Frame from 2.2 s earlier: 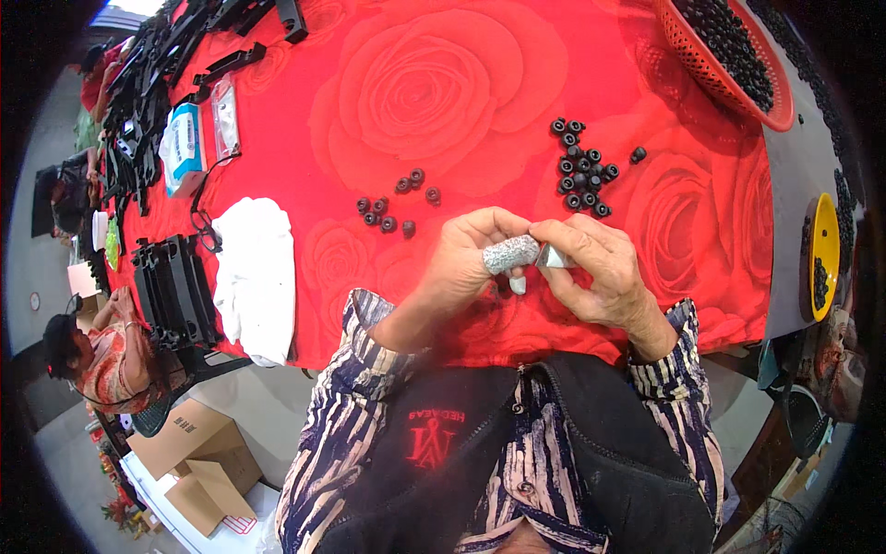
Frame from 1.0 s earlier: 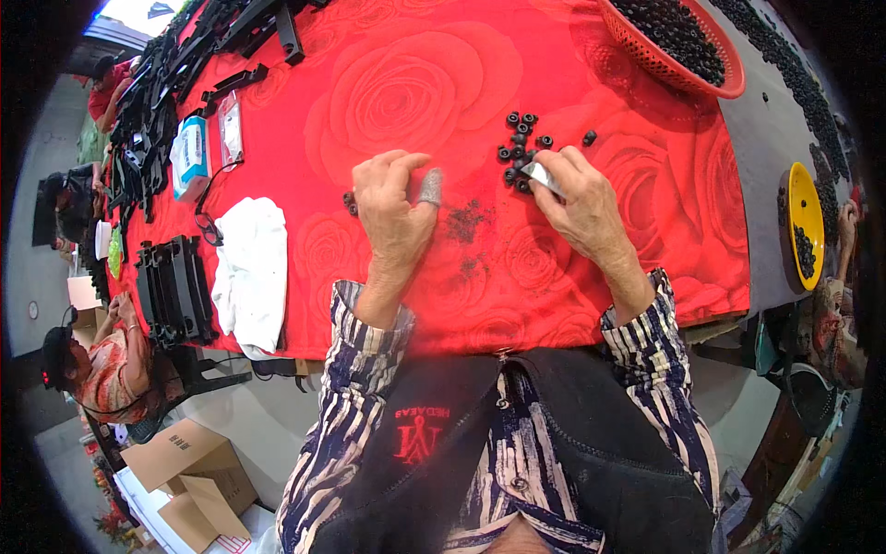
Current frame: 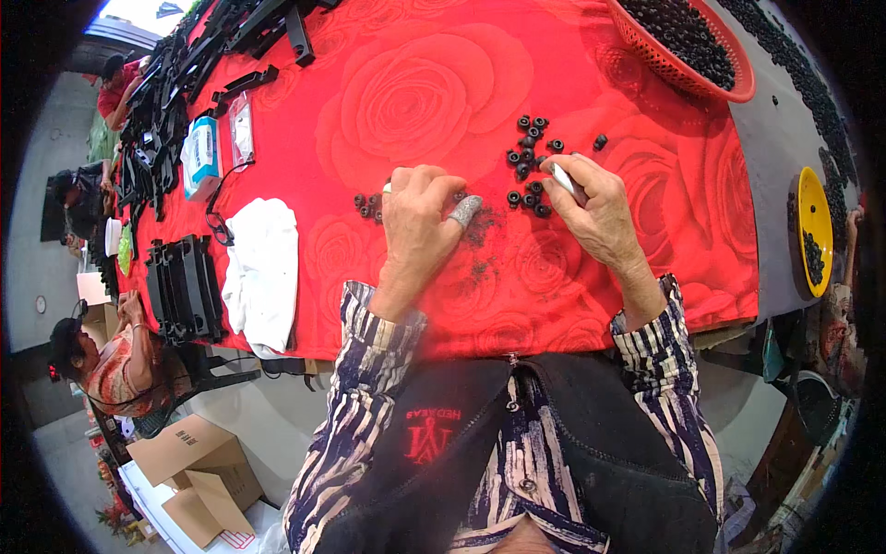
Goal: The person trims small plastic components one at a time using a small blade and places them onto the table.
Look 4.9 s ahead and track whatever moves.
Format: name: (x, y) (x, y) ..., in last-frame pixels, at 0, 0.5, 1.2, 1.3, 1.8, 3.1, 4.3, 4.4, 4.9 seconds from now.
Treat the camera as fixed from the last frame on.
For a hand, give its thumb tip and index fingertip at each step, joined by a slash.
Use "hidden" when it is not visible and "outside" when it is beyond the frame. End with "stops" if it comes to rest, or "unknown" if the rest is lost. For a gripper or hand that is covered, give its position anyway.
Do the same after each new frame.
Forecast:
small metal blade: (563, 179) (544, 211) (533, 248) (540, 258) (542, 251) (528, 222) stops
small black plastic cap: hidden (525, 203) (516, 244) (521, 256) (521, 254) (507, 226) stops
left hand: (470, 204)/(458, 183) (483, 203)/(485, 190) (501, 236)/(514, 234) (504, 245)/(517, 248) (502, 249)/(514, 253) (501, 236)/(509, 218) stops
right hand: (549, 183)/(547, 166) (530, 211)/(526, 189) (522, 258)/(508, 226) (529, 271)/(512, 240) (524, 271)/(510, 238) (531, 238)/(522, 205) (528, 228)/(522, 201) stops

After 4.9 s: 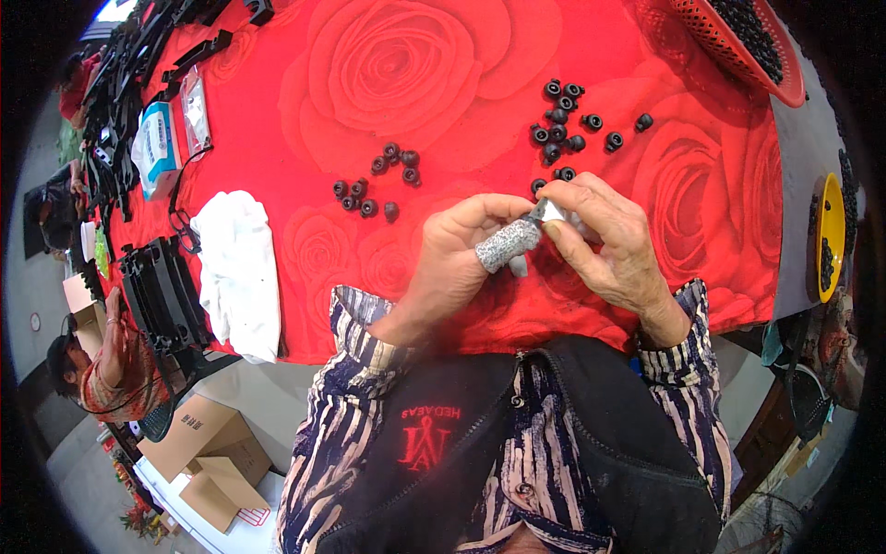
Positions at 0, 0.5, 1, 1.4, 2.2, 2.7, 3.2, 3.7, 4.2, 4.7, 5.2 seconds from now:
small metal blade: (548, 212) (549, 212) (553, 210) (550, 209) (548, 211) (550, 212) (549, 212) (588, 192) (556, 236) (551, 247) (539, 256)
left hand: (523, 233)/(531, 207) (524, 234)/(531, 207) (528, 231)/(534, 202) (526, 232)/(534, 205) (522, 233)/(531, 209) (527, 234)/(534, 208) (526, 233)/(535, 208) (528, 229)/(532, 200) (523, 219)/(525, 201) (511, 213)/(519, 197) (501, 209)/(509, 187)
right hand: (554, 224)/(548, 196) (553, 225)/(548, 196) (554, 222)/(548, 192) (552, 221)/(547, 194) (553, 226)/(547, 202) (552, 226)/(547, 201) (552, 226)/(547, 201) (567, 216)/(561, 187) (553, 241)/(530, 199) (549, 249)/(532, 203) (544, 254)/(532, 214)

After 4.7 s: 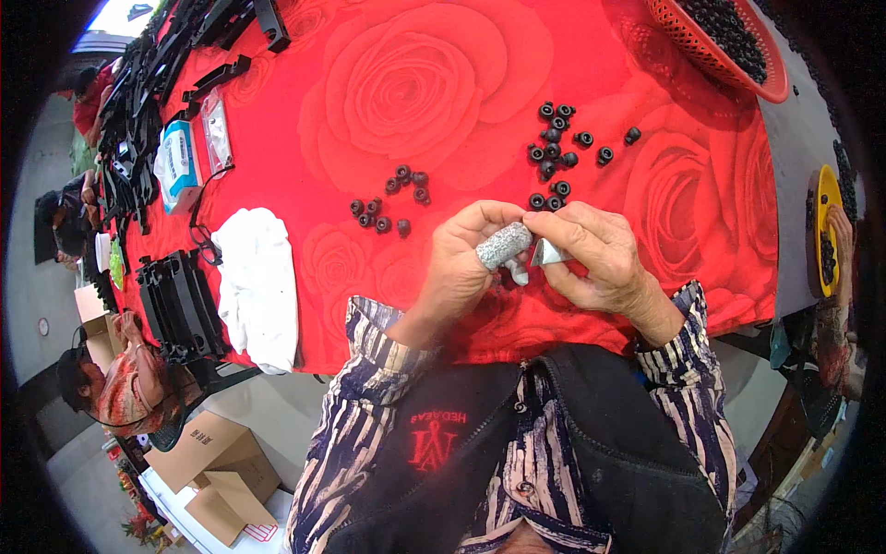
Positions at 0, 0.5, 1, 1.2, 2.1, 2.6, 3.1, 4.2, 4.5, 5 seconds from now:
small metal blade: (548, 253) (538, 263) (553, 261) (552, 265) (559, 185) (538, 187) (529, 176) (545, 211) (544, 222) (547, 248)
small black plastic cap: (527, 226) (516, 221) (514, 215) (520, 215) hidden hidden (428, 175) stops
small black plastic cap: (537, 201) (537, 201) (537, 201) (537, 201) (537, 201) hidden hidden (528, 189) (520, 199) (526, 216)
left hand: (511, 225)/(518, 210) (502, 221)/(509, 202) (501, 224)/(504, 198) (507, 223)/(510, 201) (453, 174)/(442, 152) (424, 154)/(412, 147) (402, 142)/(392, 120) (508, 197)/(518, 183) (497, 201)/(512, 185) (506, 222)/(521, 203)
right hand: (548, 257)/(529, 214) (543, 262)/(528, 223) (552, 257)/(542, 217) (550, 261)/(535, 217) (562, 193)/(560, 170) (540, 194)/(545, 178) (538, 181)/(540, 169) (533, 214)/(518, 182) (533, 221)/(514, 189) (531, 233)/(514, 208)

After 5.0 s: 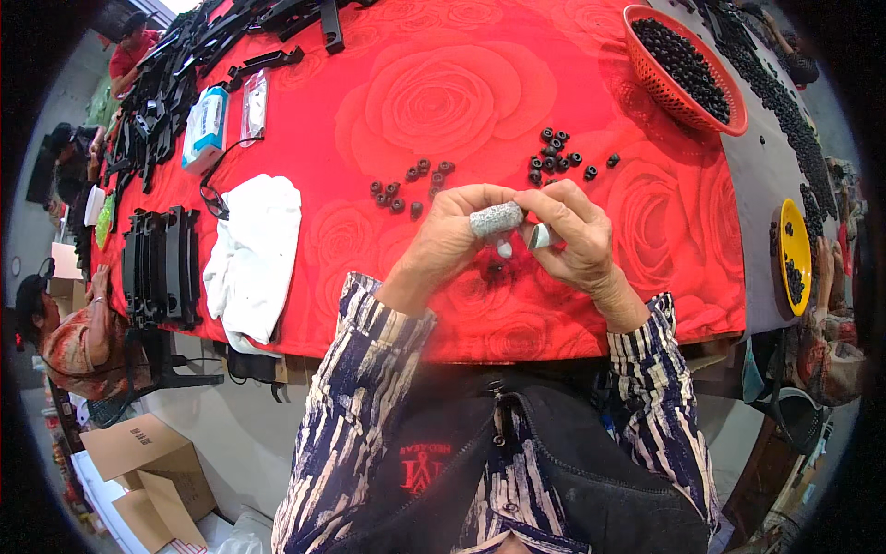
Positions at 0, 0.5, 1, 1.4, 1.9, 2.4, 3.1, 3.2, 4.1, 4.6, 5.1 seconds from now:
small metal blade: (540, 237) (561, 236) (553, 198) (540, 204) (538, 207) (537, 208) (537, 208) (535, 209) (549, 204) (536, 229) (534, 223)
right hand: (525, 229)/(517, 194) (530, 229)/(528, 194) (551, 208)/(545, 189) (540, 213)/(537, 196) (537, 219)/(535, 196) (537, 221)/(535, 197) (537, 220)/(535, 200) (537, 221)/(535, 203) (537, 220)/(538, 195) (534, 238)/(525, 196) (534, 235)/(518, 184)

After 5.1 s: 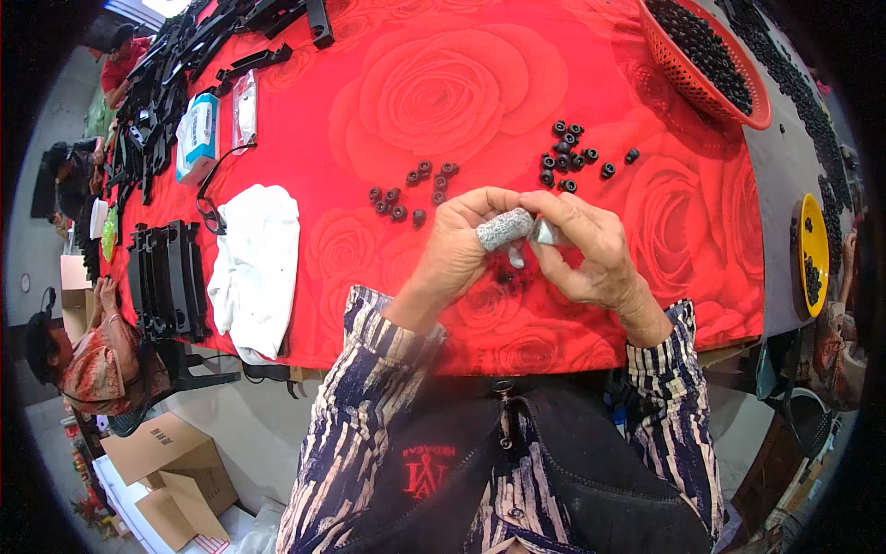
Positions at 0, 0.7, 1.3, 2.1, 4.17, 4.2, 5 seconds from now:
small metal blade: (543, 233) (552, 261) (548, 261) (578, 224) (560, 249) (560, 250) (555, 262)
small black plastic cap: (532, 216) (524, 214) (532, 238) (528, 234) (540, 241) stops
left hand: (512, 215)/(521, 201) (508, 218)/(514, 200) (519, 228)/(526, 220) (518, 244)/(522, 219) (520, 234)/(533, 238) (521, 235)/(534, 240) (519, 226)/(534, 219)
right hand: (543, 243)/(525, 192) (547, 262)/(536, 216) (543, 264)/(528, 216) (552, 238)/(549, 209) (543, 258)/(535, 223) stops

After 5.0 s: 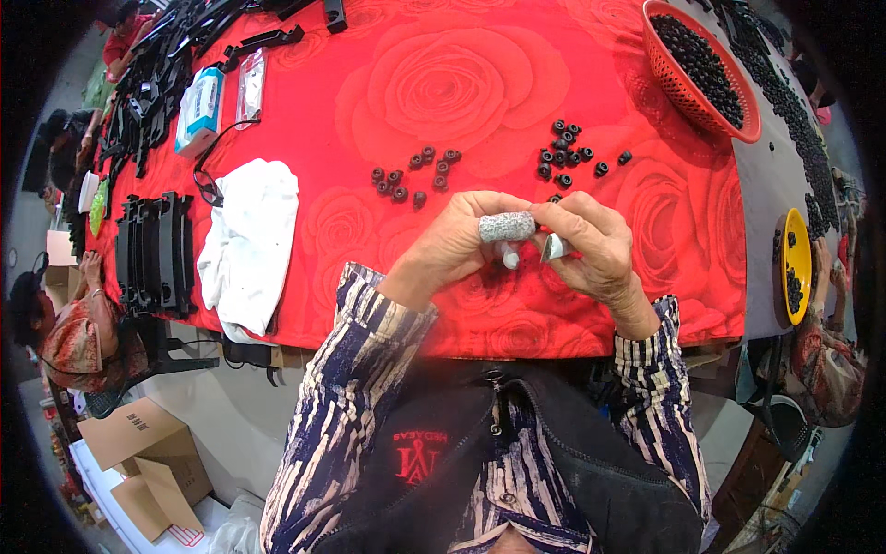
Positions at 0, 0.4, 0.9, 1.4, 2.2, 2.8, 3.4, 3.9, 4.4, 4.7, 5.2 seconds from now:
small metal blade: (554, 248) (557, 250) (552, 244) (558, 253) (566, 211) (554, 213) (548, 215) (543, 220) (556, 215) (552, 214) (546, 217)
left hand: (520, 213)/(534, 208) (520, 219)/(532, 209) (520, 220)/(530, 211) (522, 225)/(532, 213) (522, 227)/(530, 209) (525, 232)/(535, 208) (525, 233)/(533, 209) (527, 239)/(531, 216) (530, 243)/(531, 219) (531, 244)/(531, 216) (526, 235)/(528, 212)
right hand: (539, 245)/(534, 206) (543, 245)/(536, 204) (541, 246)/(535, 206) (543, 253)/(539, 212) (565, 222)/(557, 196) (552, 228)/(553, 201) (549, 225)/(548, 202) (545, 232)/(545, 213) stops

